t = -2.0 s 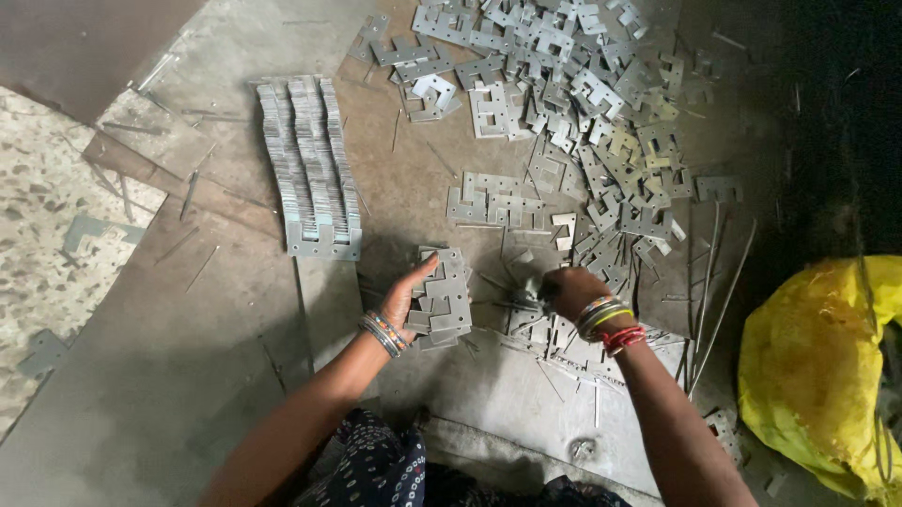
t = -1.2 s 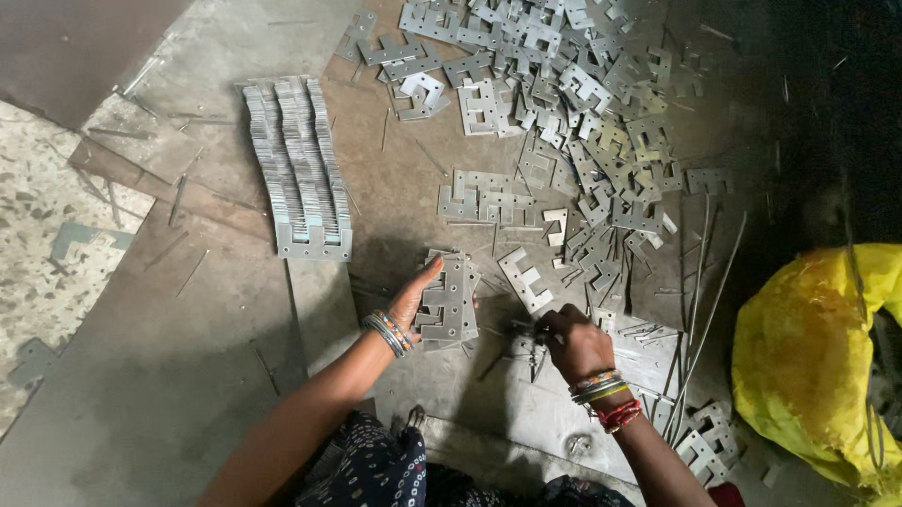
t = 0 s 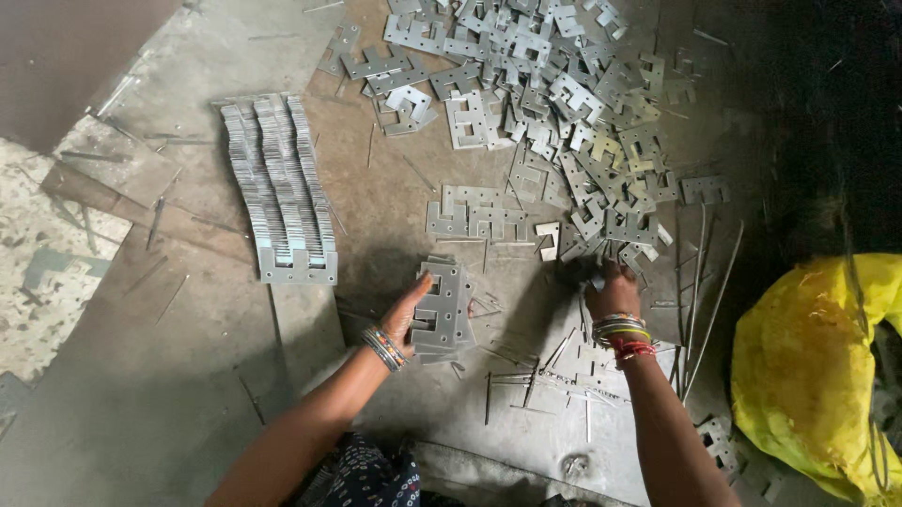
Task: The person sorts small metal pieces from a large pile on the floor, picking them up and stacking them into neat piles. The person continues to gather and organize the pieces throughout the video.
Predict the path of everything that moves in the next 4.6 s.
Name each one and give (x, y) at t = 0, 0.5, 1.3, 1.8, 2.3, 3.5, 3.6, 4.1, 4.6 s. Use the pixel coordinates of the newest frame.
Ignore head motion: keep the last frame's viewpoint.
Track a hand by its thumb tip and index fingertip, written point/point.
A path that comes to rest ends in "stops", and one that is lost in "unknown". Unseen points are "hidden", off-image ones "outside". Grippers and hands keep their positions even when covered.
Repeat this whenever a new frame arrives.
thick stack of E-shaped metal plates: (443, 308) (448, 307) (446, 311) (442, 308) (421, 316) (379, 325) (357, 335) (355, 343) (288, 274)
left hand: (426, 278)/(444, 282) (431, 279)/(465, 287) (430, 284)/(458, 285) (424, 276)/(452, 281) (409, 284)/(443, 286) (378, 310)/(393, 305) (364, 316)/(374, 298) (352, 383)/(339, 321) (285, 311)/(187, 247)
right hand: (586, 280)/(604, 253) (547, 265)/(564, 255) (534, 280)/(549, 259) (535, 276)/(534, 263) (507, 244)/(503, 214) (401, 320)/(378, 295) (393, 329)/(381, 281) (358, 368)/(352, 304) (327, 316)/(343, 242)

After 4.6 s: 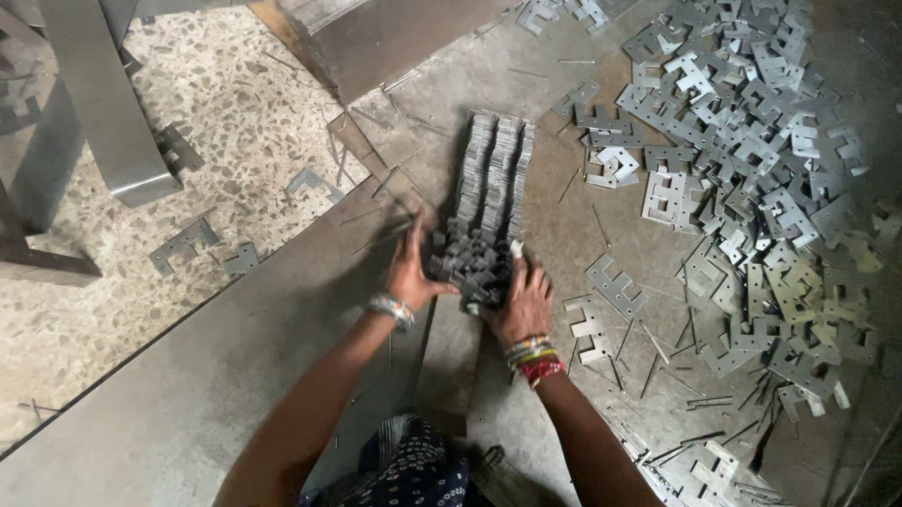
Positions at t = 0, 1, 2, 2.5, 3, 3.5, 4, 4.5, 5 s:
thick stack of E-shaped metal plates: (471, 265) (485, 239) hidden hidden hidden hidden hidden hidden hidden
long bent metal wire tool: hidden hidden (876, 479) (855, 333) (776, 494) (819, 282) (824, 485) outside outside
left hand: (455, 292)/(419, 213) (482, 263)/(452, 197) (470, 312)/(498, 273) (404, 375)/(418, 359) (466, 433)/(478, 388) (404, 423)/(411, 406) (455, 458)/(469, 410) (502, 454)/(517, 407) (613, 324)/(620, 304)
right hand: (480, 312)/(523, 259) (485, 269)/(524, 220) (808, 486)/(824, 493) (774, 353)/(797, 343) outside/(737, 493) (758, 307)/(774, 292) outside/(800, 486) outside (799, 493)/(818, 466)

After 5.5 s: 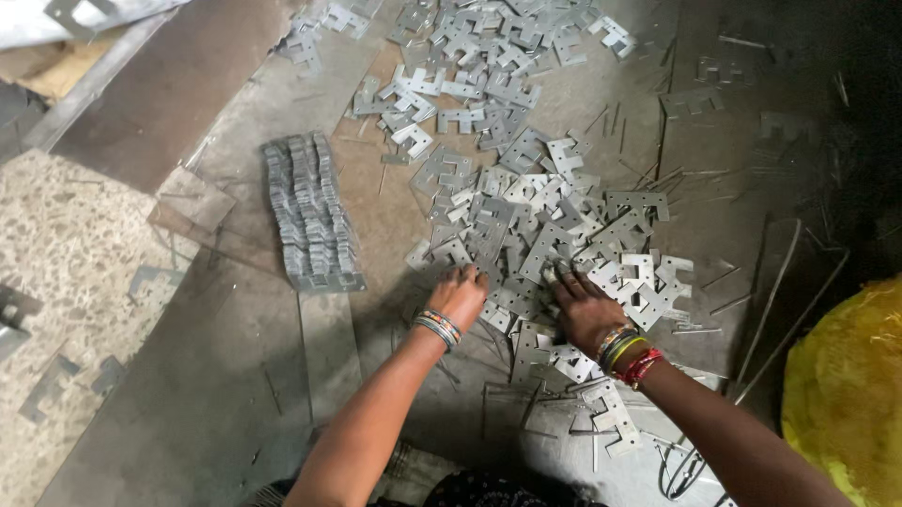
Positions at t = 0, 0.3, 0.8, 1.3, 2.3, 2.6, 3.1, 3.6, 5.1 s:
thin stack of E-shaped metal plates: hidden (444, 265) (452, 308) (480, 311) (472, 293) (458, 305) (446, 314) (440, 315) (431, 326)
left hand: (474, 290)/(475, 280) (434, 263)/(427, 252) (459, 310)/(460, 297) (477, 300)/(463, 274) (453, 279)/(462, 272) (454, 306)/(451, 280) (440, 305)/(445, 296) (411, 295)/(446, 292) (402, 298)/(440, 300)
right hand: (556, 299)/(549, 261) (577, 267)/(550, 250) (569, 280)/(558, 242) (540, 282)/(543, 270) (537, 271)/(517, 245) (539, 265)/(510, 251) (559, 251)/(543, 240) (688, 302)/(704, 305) (477, 306)/(451, 280)

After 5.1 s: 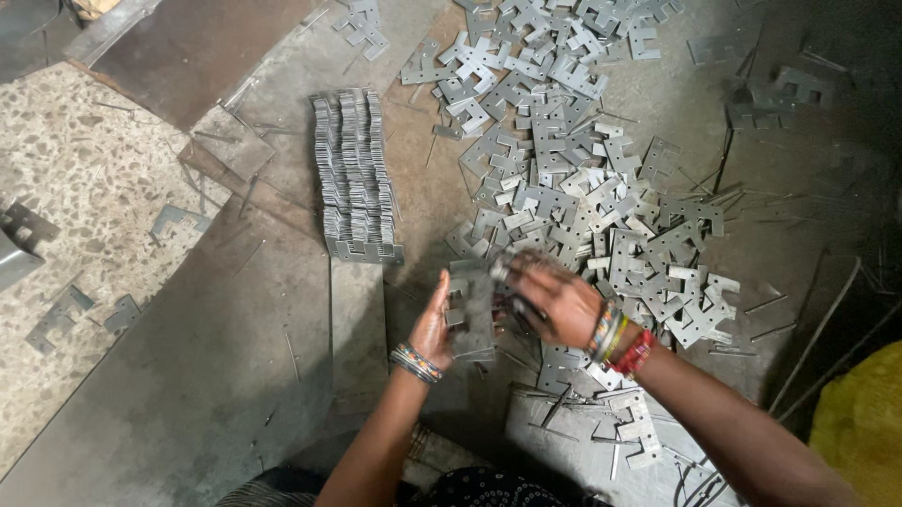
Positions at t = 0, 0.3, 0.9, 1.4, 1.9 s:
right hand: (524, 299)/(504, 268) (526, 286)/(501, 261) (552, 311)/(556, 307) (554, 221)/(546, 195) (538, 276)/(523, 259)

